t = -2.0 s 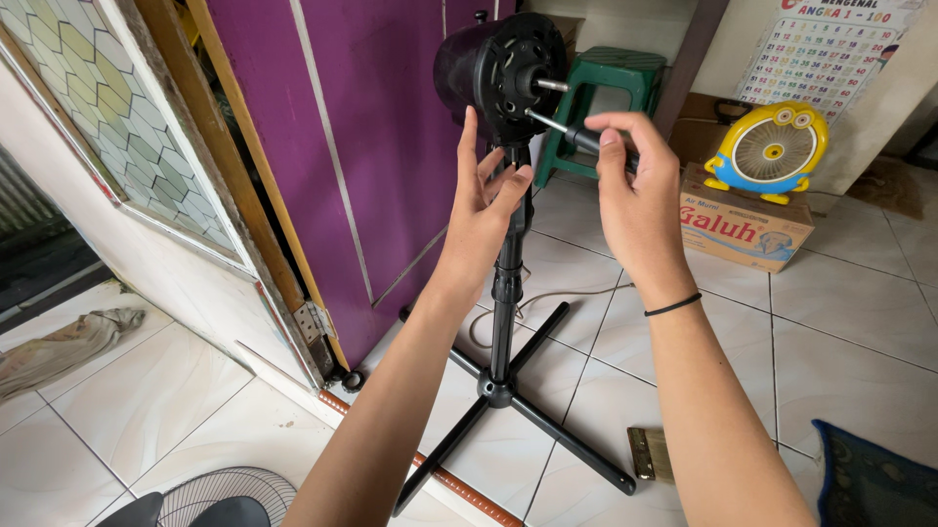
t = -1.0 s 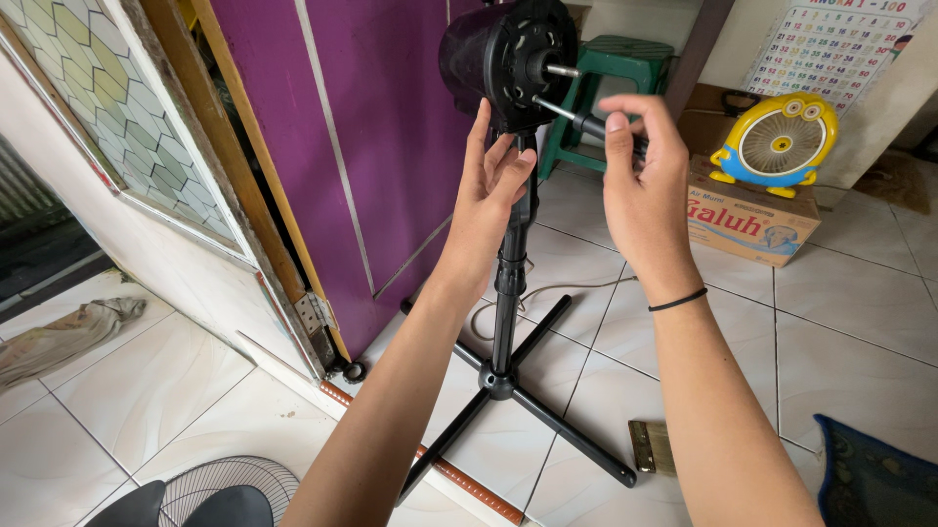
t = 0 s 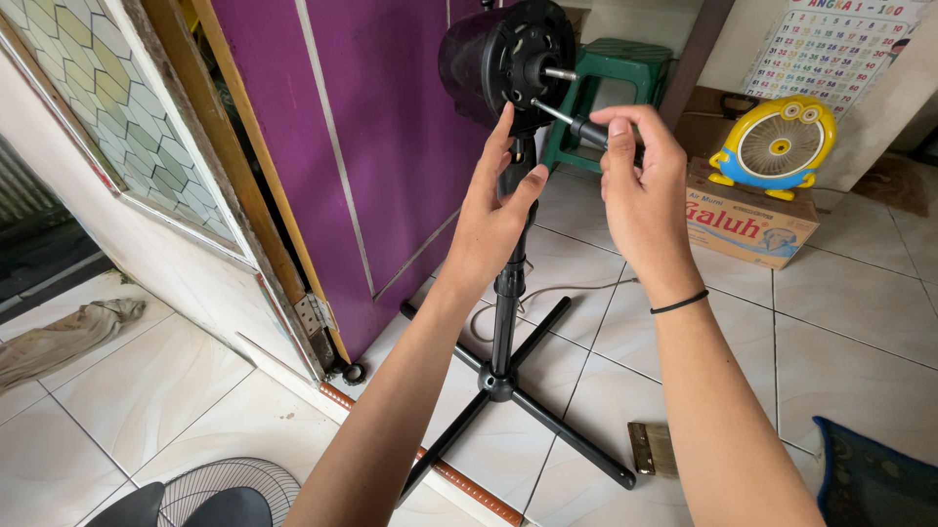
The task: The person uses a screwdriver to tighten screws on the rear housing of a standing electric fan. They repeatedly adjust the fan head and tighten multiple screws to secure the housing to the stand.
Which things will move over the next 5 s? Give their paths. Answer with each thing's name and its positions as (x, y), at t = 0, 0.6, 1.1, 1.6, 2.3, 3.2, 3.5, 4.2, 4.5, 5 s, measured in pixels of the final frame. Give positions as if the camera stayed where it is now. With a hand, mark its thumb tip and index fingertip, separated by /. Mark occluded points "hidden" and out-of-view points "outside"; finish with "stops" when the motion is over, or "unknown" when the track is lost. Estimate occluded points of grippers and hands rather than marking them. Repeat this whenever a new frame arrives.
right hand: (608, 123)/(592, 124) (608, 117)/(599, 114) (610, 130)/(607, 110) (612, 127)/(609, 105) (606, 129)/(611, 103) (613, 121)/(601, 110) (612, 127)/(603, 111) (614, 127)/(622, 101) (616, 125)/(616, 105) (620, 115)/(603, 117)

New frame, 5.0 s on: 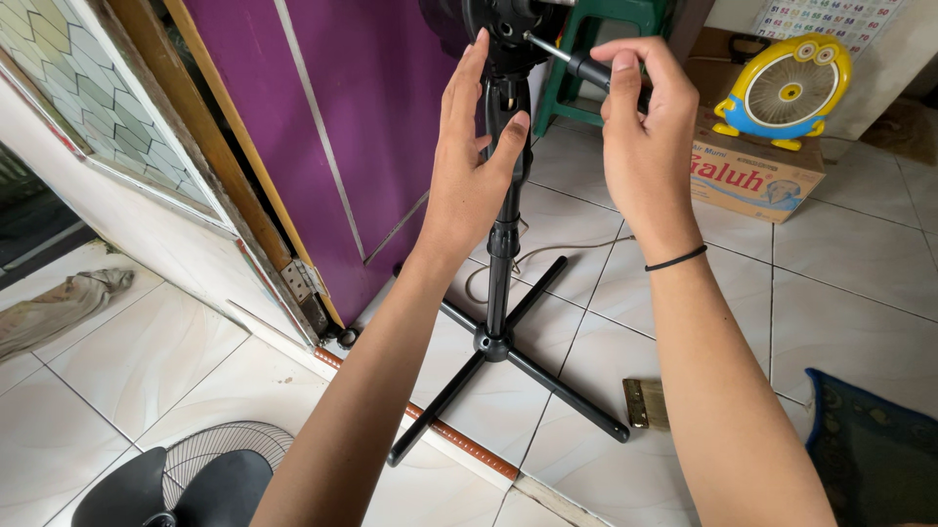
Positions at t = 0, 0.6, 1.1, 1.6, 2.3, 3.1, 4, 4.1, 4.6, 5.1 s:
right hand: (615, 52)/(596, 56) (613, 48)/(599, 49) (600, 63)/(609, 31) (604, 61)/(590, 59) (602, 60)/(600, 43) (602, 53)/(595, 46) (601, 61)/(601, 43) (603, 63)/(589, 59) (598, 63)/(606, 43) (601, 67)/(597, 51)

